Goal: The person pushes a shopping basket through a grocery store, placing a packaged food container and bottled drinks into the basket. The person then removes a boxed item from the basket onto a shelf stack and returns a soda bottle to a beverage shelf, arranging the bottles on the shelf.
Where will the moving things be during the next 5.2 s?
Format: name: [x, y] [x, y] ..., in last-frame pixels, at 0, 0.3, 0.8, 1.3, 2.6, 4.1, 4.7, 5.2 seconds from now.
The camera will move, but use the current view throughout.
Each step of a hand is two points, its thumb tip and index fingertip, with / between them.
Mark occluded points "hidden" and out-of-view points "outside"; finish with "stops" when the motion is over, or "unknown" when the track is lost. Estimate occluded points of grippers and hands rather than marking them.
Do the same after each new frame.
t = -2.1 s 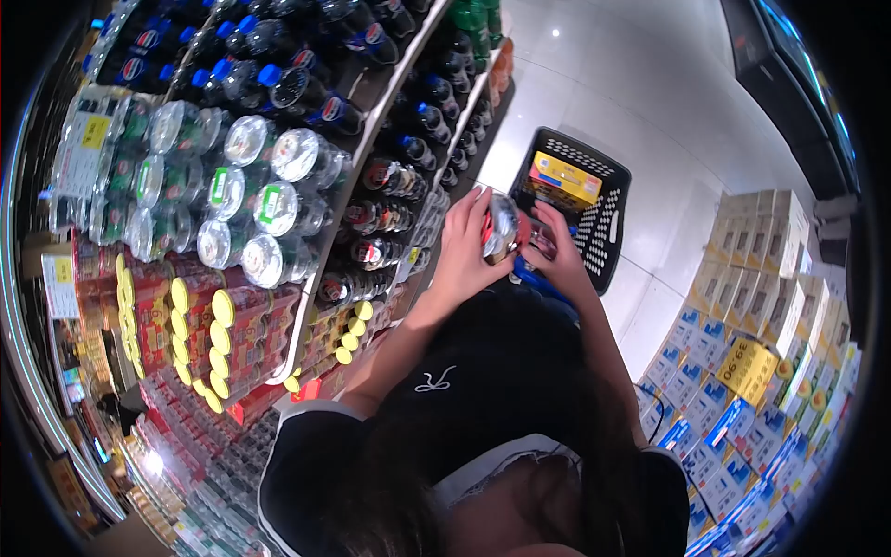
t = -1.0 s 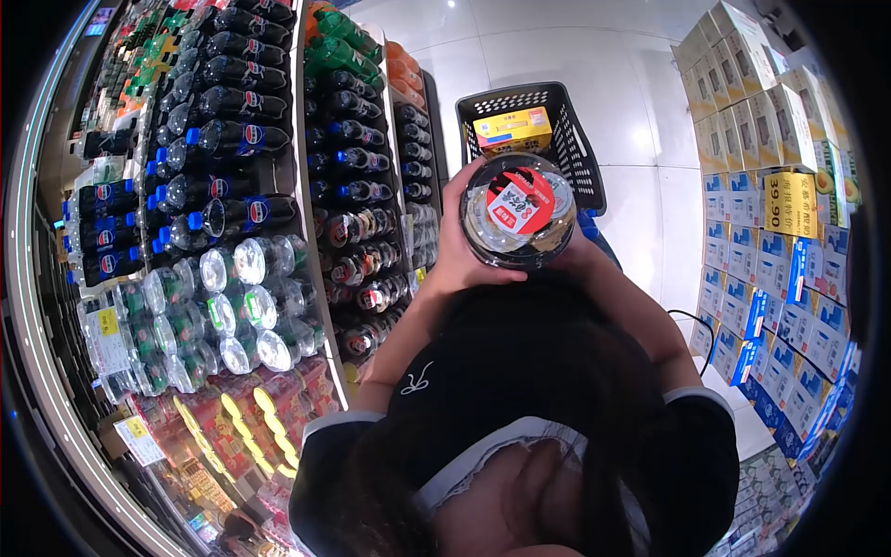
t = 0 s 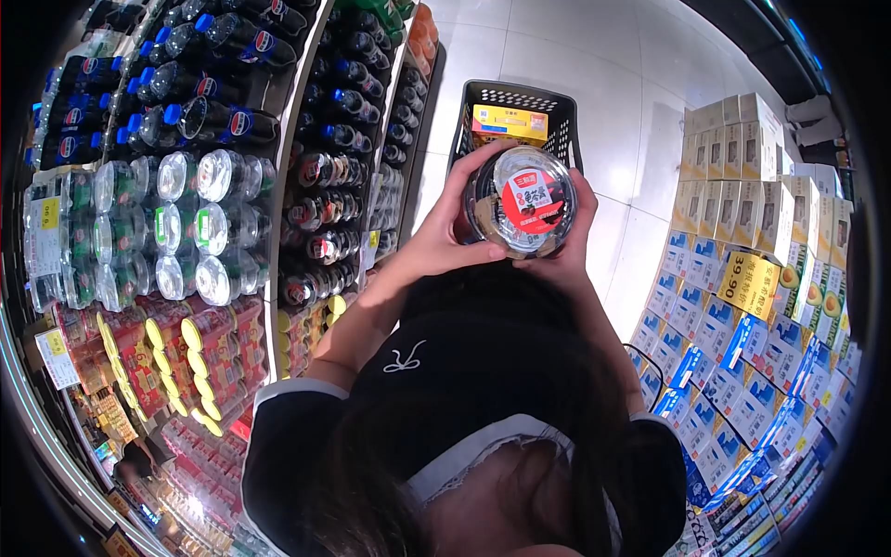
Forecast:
round food tub with red label and clear lid: [521, 202] [522, 212] [534, 222] [544, 224] [524, 207] [520, 223] [523, 177] [562, 185]
left hand: [511, 262]/[499, 147] [520, 293]/[482, 155] [521, 302]/[492, 162] [524, 315]/[502, 156] [519, 265]/[482, 146] unknown
right hand: [509, 267]/[569, 169] [496, 282]/[578, 187] [518, 263]/[588, 205] [543, 243]/[580, 194] [495, 263]/[580, 190] [497, 273]/[562, 206] [559, 240]/[567, 152] [637, 195]/[568, 154]

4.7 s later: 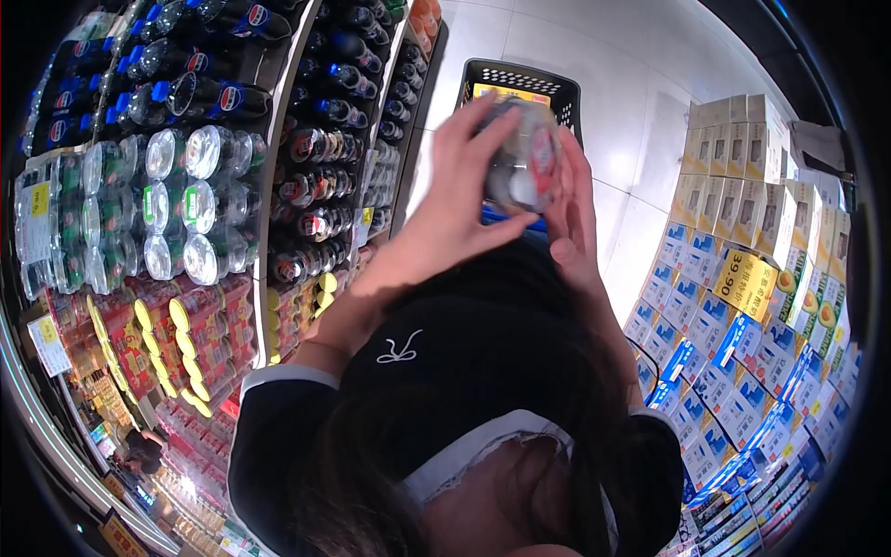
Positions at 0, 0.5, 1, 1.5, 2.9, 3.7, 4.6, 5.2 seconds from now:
round food tub with red label and clear lid: [522, 157] [564, 168] [549, 170] [566, 199] [585, 214] [583, 227] [618, 241] [702, 265]
left hand: [529, 224]/[516, 120] [559, 246]/[559, 107] [525, 196]/[509, 132] [544, 257]/[540, 124] [558, 252]/[616, 154] [551, 263]/[614, 184] [589, 280]/[660, 210] [673, 293]/[741, 247]
right hand: [559, 228]/[570, 135] [642, 185]/[571, 137] [528, 226]/[588, 127] [615, 243]/[589, 146] [561, 242]/[641, 168] [545, 252]/[633, 177] [574, 263]/[650, 188] [644, 270]/[733, 229]

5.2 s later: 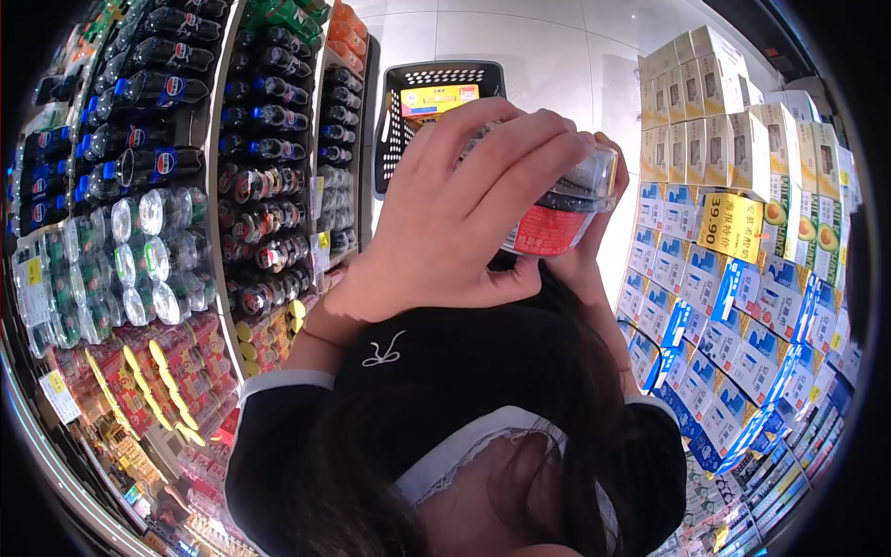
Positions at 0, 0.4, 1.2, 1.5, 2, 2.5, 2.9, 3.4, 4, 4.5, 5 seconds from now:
round food tub with red label and clear lid: [557, 195] [583, 191] [594, 190] [602, 193] [615, 198] [617, 201] [598, 194] [470, 183] [243, 290] [184, 343] [174, 355]
left hand: [521, 241]/[579, 145] [555, 236]/[616, 141] [569, 235]/[621, 140] [576, 236]/[630, 139] [591, 239]/[643, 146] [587, 244]/[632, 147] [574, 242]/[624, 141] [471, 236]/[409, 114] [276, 332]/[198, 250] [210, 377]/[155, 323] [201, 377]/[150, 338]
right hand: [498, 225]/[605, 138] [524, 225]/[620, 124] [540, 226]/[623, 126] [551, 222]/[631, 128] [565, 217]/[649, 141] unknown

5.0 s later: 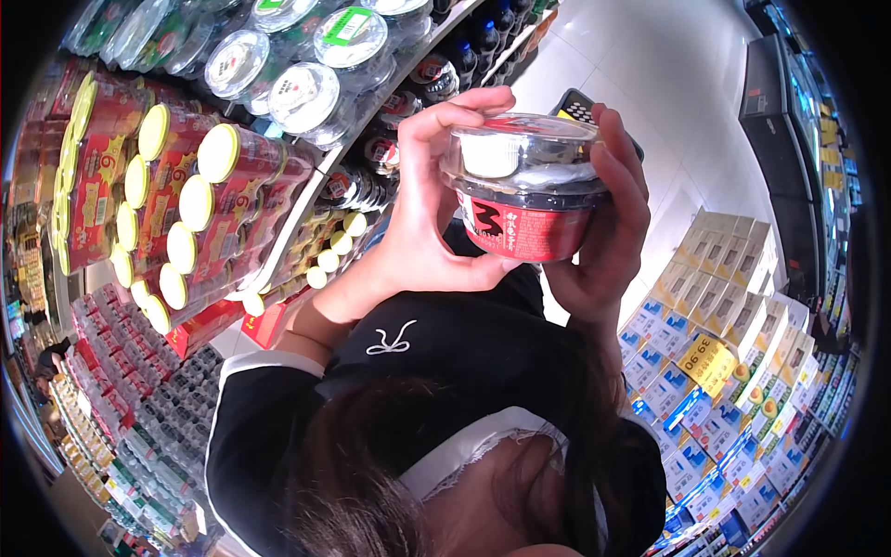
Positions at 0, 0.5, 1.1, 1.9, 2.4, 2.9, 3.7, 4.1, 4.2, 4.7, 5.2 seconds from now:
round food tub with red label and clear lid: [526, 188] [476, 194] [410, 196] [361, 181] [341, 181] [335, 172] [397, 165] [444, 177] [437, 188] [385, 155] [388, 152]
left hand: [518, 259]/[476, 111] [497, 259]/[441, 108] [462, 258]/[402, 110] [429, 249]/[371, 108] [416, 244]/[356, 107] [407, 236]/[351, 104] [458, 225]/[398, 151] [469, 239]/[473, 162] [460, 241]/[463, 159] [400, 182]/[385, 131] [389, 165]/[376, 146]
right hand: [524, 213]/[590, 150] [509, 229]/[559, 137] [482, 226]/[491, 128] [452, 199]/[449, 118] [442, 194]/[429, 113] [438, 187]/[420, 106] [530, 182]/[521, 97] [487, 202]/[491, 144] [461, 223]/[477, 148] [433, 205]/[441, 158] [536, 229]/[561, 205]

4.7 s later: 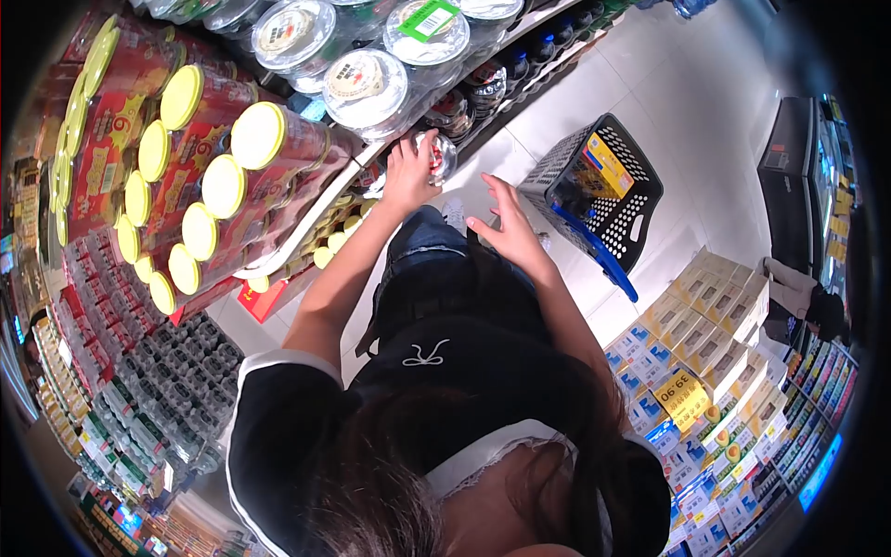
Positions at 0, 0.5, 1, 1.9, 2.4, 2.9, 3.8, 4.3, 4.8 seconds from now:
round food tub with red label and clear lid: [430, 159] [423, 146] [435, 141] hidden hidden hidden hidden hidden hidden
black wheeled shopping basket with blue handle: [596, 199] [596, 199] [596, 199] [619, 185] [642, 144] [663, 97] [674, 34] outside outside
left hand: [436, 186]/[432, 132] [420, 159]/[409, 136] [497, 168]/[496, 137] [617, 251]/[623, 241] [654, 190]/[656, 178] [689, 123]/[689, 116] [712, 48]/[708, 40] [713, 16]/[709, 11] outside
right hand: [472, 222]/[488, 176] [561, 258]/[587, 239] [598, 267]/[631, 251] [628, 270]/[630, 265] [665, 205]/[666, 203] [701, 139]/[701, 141] [720, 58]/[720, 60] [719, 19]/[720, 20] outside

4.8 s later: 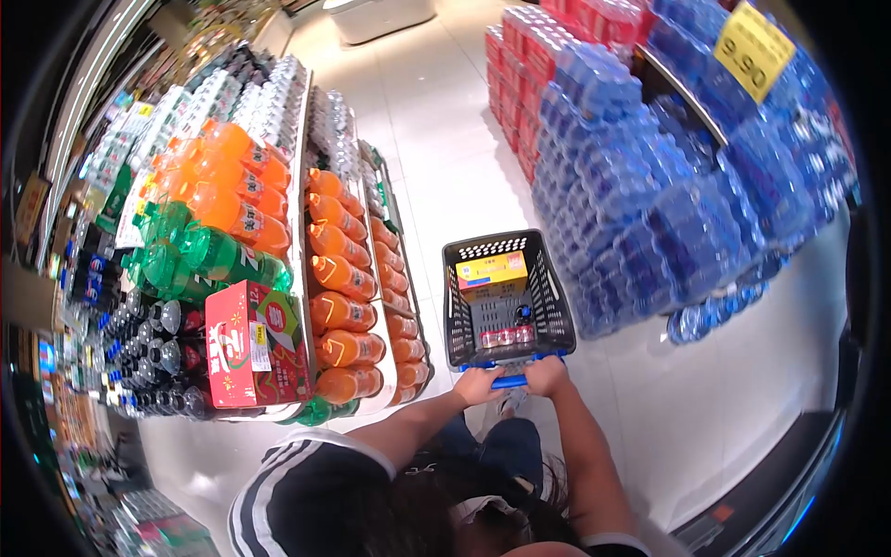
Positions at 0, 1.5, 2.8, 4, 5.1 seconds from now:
black wheeled shopping basket with blue handle: [505, 301] [407, 100] [387, 52] [391, 53] [399, 65]
four-pack of white AD milk drink bottles: hidden hidden [287, 70] [357, 31] [404, 110]
left hand: [502, 389]/[499, 378] [417, 139]/[413, 131] [293, 69]/[282, 72] [338, 30]/[336, 35] [412, 108]/[415, 105]
right hand: [525, 386]/[531, 379] [431, 128]/[436, 126] [402, 66]/[407, 66] [409, 65]/[412, 66] [420, 66]/[422, 66]

